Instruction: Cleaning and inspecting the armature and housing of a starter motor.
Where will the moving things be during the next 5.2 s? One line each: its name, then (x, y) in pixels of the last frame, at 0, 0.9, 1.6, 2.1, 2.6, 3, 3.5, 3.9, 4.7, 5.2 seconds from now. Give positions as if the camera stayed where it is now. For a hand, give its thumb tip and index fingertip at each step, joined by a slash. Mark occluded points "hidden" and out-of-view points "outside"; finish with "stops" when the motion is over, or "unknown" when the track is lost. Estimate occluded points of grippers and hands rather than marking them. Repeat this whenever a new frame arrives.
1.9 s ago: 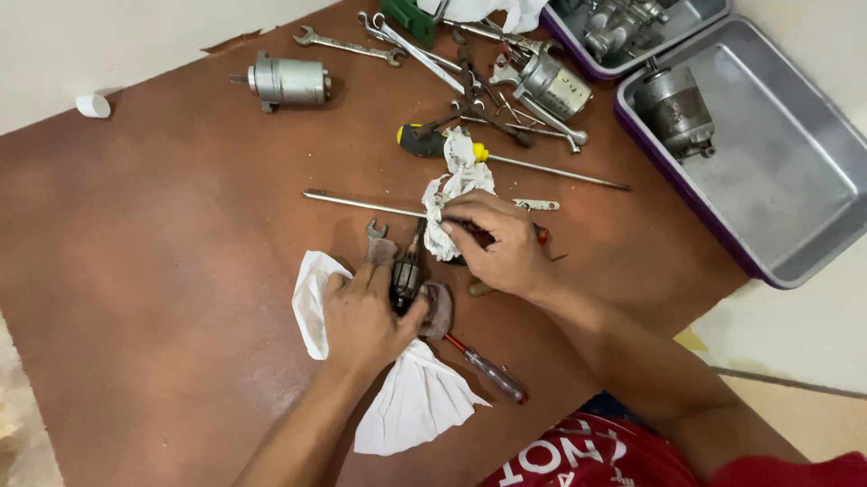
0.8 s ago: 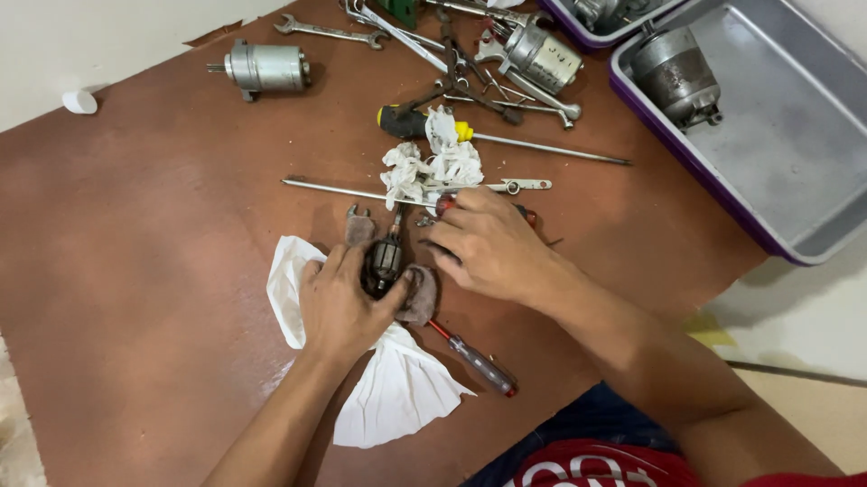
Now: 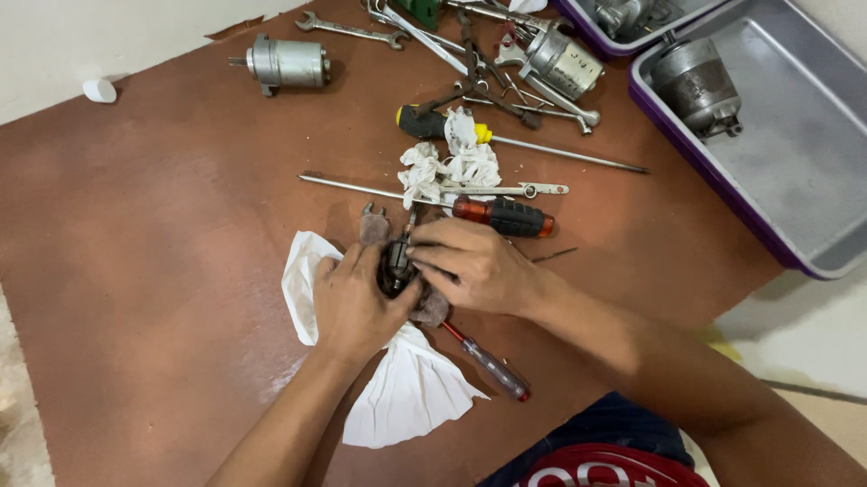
crumpled soiled white tissue: (421, 172) (421, 172) (421, 172) (421, 172) (421, 172) (421, 172) (421, 172) (421, 172) (412, 172) (401, 226)
left hand: (421, 279)/(388, 249) (420, 281)/(384, 269) (420, 282)/(384, 268) (419, 282)/(381, 271) (419, 288)/(380, 277) stops
right hand: (418, 261)/(412, 254) (418, 259)/(410, 252) (415, 263)/(408, 258) (416, 266)/(405, 262) (424, 251)/(418, 241) (418, 269)/(409, 268) (416, 269)/(405, 271) (418, 247)/(407, 244) (419, 194)/(412, 171) (420, 247)/(412, 251)

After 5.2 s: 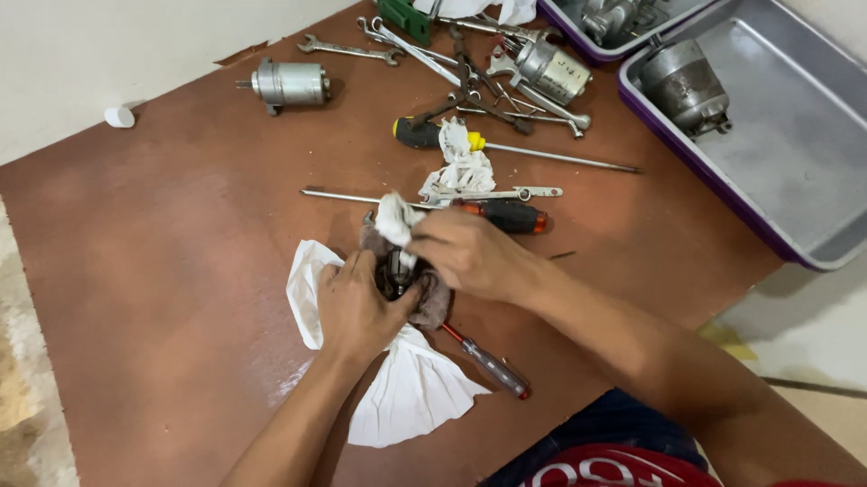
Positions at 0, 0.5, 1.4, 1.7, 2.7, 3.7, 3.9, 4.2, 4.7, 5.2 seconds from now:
dark starter motor armature: (398, 269) (396, 263) (396, 273) (401, 261) (398, 264) (352, 234) (363, 240) (368, 254) (383, 261) (381, 260)
dark brown sandpaper piece: hidden hidden hidden hidden (445, 251) (445, 227) (461, 196) stops
crumpled soiled white tissue: (396, 222) (405, 214) (403, 227) (413, 209) (428, 219) (449, 205) stops
left hand: (425, 288)/(382, 278) (417, 274)/(384, 274) (420, 282)/(387, 266) (424, 281)/(384, 272) (421, 280)/(381, 267) (331, 240)/(342, 276) (340, 248)/(347, 277) (380, 259)/(360, 268) (406, 280)/(366, 264) (404, 285)/(364, 264)
right hand: (419, 246)/(412, 250) (432, 229)/(414, 229) (415, 254)/(410, 251) (420, 232)/(415, 228) (433, 255)/(447, 239) (444, 229)/(451, 229) (469, 187)/(461, 182) (473, 180)/(467, 176) (468, 187)/(461, 166) (468, 187)/(460, 171)

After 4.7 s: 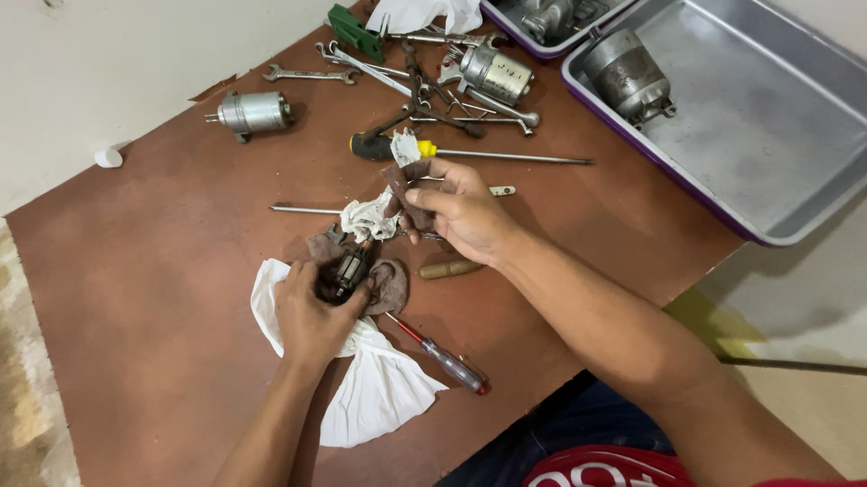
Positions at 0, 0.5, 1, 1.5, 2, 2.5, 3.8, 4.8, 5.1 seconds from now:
dark brown sandpaper piece: (410, 198) (413, 197) (382, 254) (367, 253) (361, 260) (354, 259) (360, 252) (368, 250) (363, 257)
right hand: (408, 195)/(401, 177) (410, 195)/(401, 181) (378, 256)/(361, 244) (369, 268)/(360, 266) (363, 268)/(358, 271) (357, 270)/(351, 271) (364, 258)/(361, 262) (367, 263)/(364, 263) (366, 265)/(363, 273)

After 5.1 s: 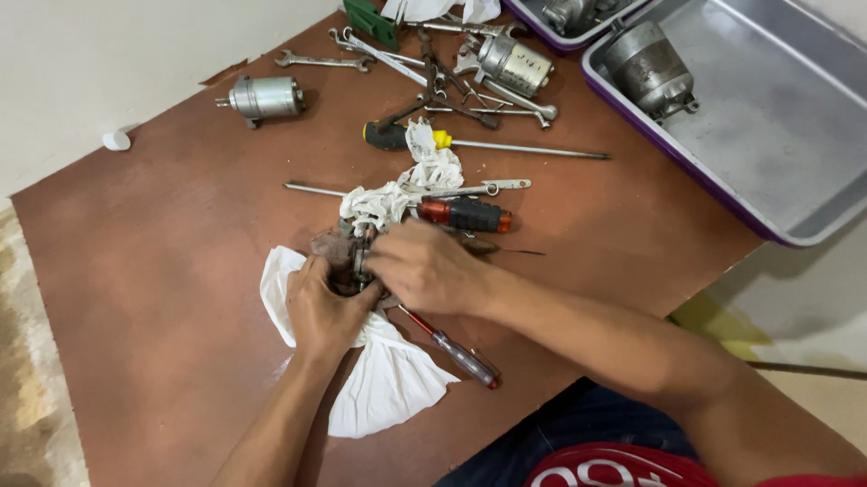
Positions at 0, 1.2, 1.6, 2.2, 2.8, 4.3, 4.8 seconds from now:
right hand: (376, 261)/(372, 269) (376, 260)/(371, 261) (373, 261)/(372, 265) (372, 258)/(370, 260) (375, 247)/(368, 247) stops

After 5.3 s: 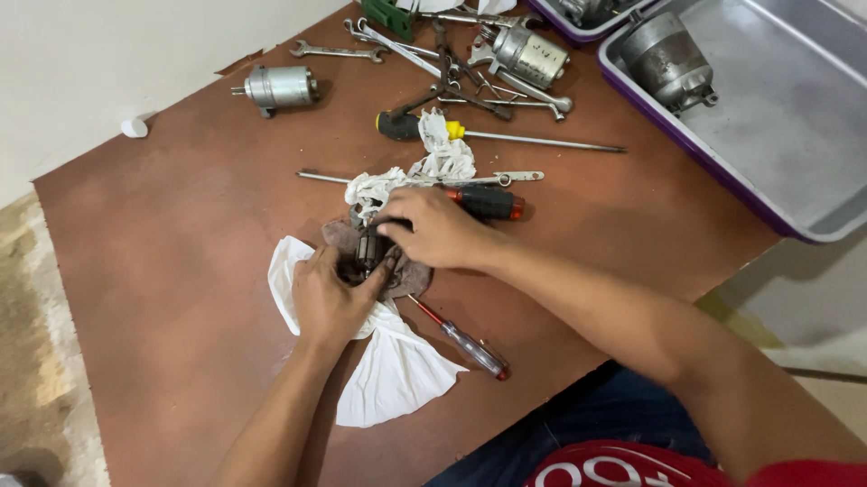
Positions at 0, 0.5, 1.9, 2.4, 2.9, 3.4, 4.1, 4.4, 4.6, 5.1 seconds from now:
right hand: (383, 229)/(378, 226) (377, 236)/(380, 223) (371, 250)/(362, 243) (376, 243)/(368, 235) (377, 240)/(375, 224) (374, 250)/(368, 237) (379, 257)/(377, 243) (380, 249)/(376, 237) (384, 241)/(378, 229) (384, 227)/(383, 217)

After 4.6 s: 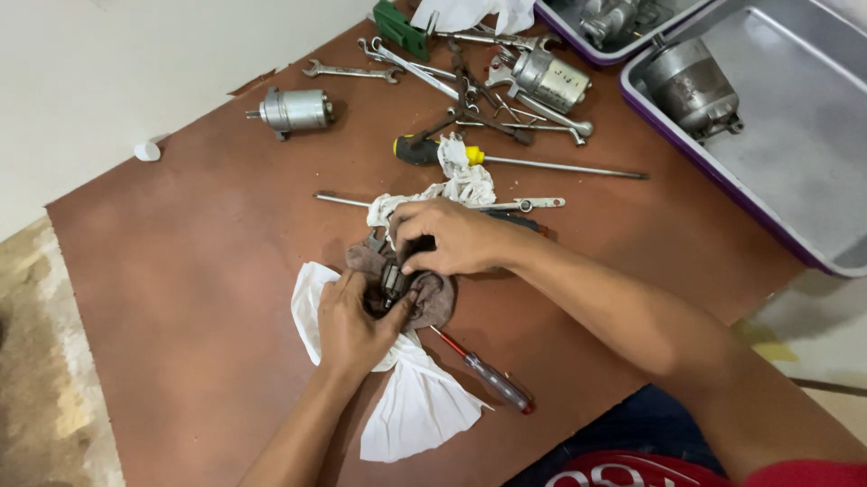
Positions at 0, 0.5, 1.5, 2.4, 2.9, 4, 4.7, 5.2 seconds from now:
dark brown sandpaper piece: (417, 246) (414, 239) (422, 248) (419, 265) (417, 264) (424, 249) stops
right hand: (407, 272)/(401, 260) (407, 257)/(406, 248) (410, 264)/(414, 257) (410, 281)/(417, 266) (410, 282)/(413, 266) (418, 268)/(420, 252) (416, 276)/(426, 260) (419, 275)/(422, 252)

